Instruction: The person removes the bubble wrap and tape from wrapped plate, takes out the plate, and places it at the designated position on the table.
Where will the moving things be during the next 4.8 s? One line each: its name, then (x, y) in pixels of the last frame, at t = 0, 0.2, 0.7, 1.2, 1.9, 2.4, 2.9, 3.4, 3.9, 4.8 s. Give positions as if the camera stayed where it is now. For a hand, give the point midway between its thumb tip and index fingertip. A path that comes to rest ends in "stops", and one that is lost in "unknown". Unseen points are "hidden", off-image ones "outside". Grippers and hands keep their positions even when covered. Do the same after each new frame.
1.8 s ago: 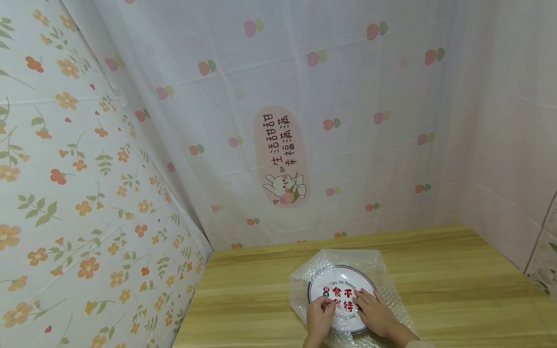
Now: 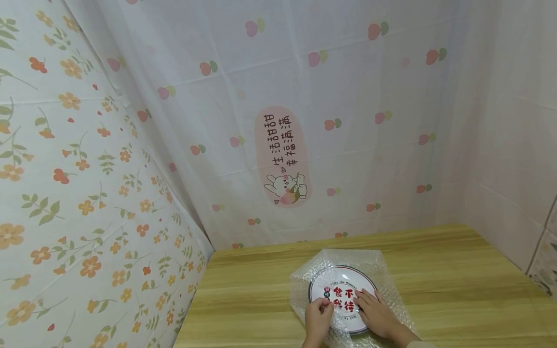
left hand: (336, 307) (336, 307) (335, 308) (334, 310) (331, 313) (328, 314) (327, 314) (322, 313) (317, 313) (312, 322)

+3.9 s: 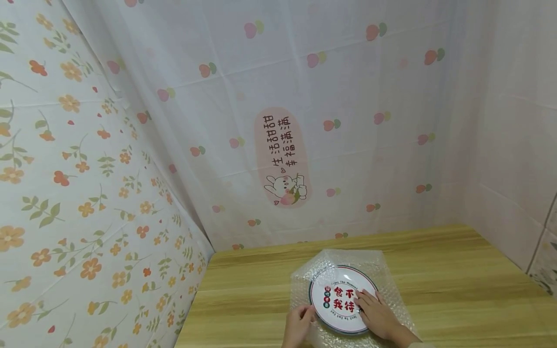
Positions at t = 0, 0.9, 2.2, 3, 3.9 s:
left hand: (317, 313) (313, 322) (317, 335) (316, 326) (321, 323)

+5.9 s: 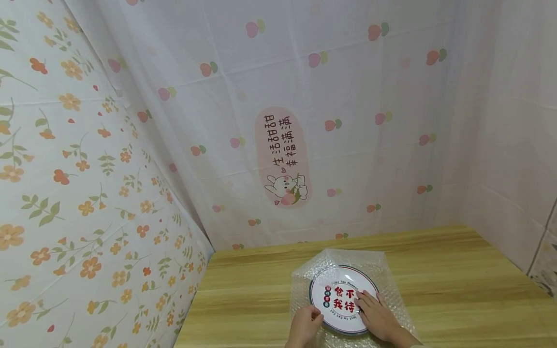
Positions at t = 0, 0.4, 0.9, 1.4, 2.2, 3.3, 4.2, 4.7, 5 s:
left hand: (326, 319) (326, 319) (324, 316) (325, 315) (327, 314) (328, 311) (331, 308) stops

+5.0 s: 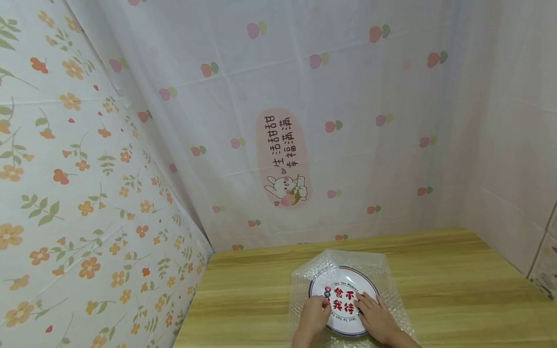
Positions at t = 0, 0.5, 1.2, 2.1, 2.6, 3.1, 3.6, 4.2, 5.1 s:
left hand: (333, 309) (335, 311) (337, 313) (337, 306) (335, 296) (333, 293) (328, 286) (325, 282) (322, 277)

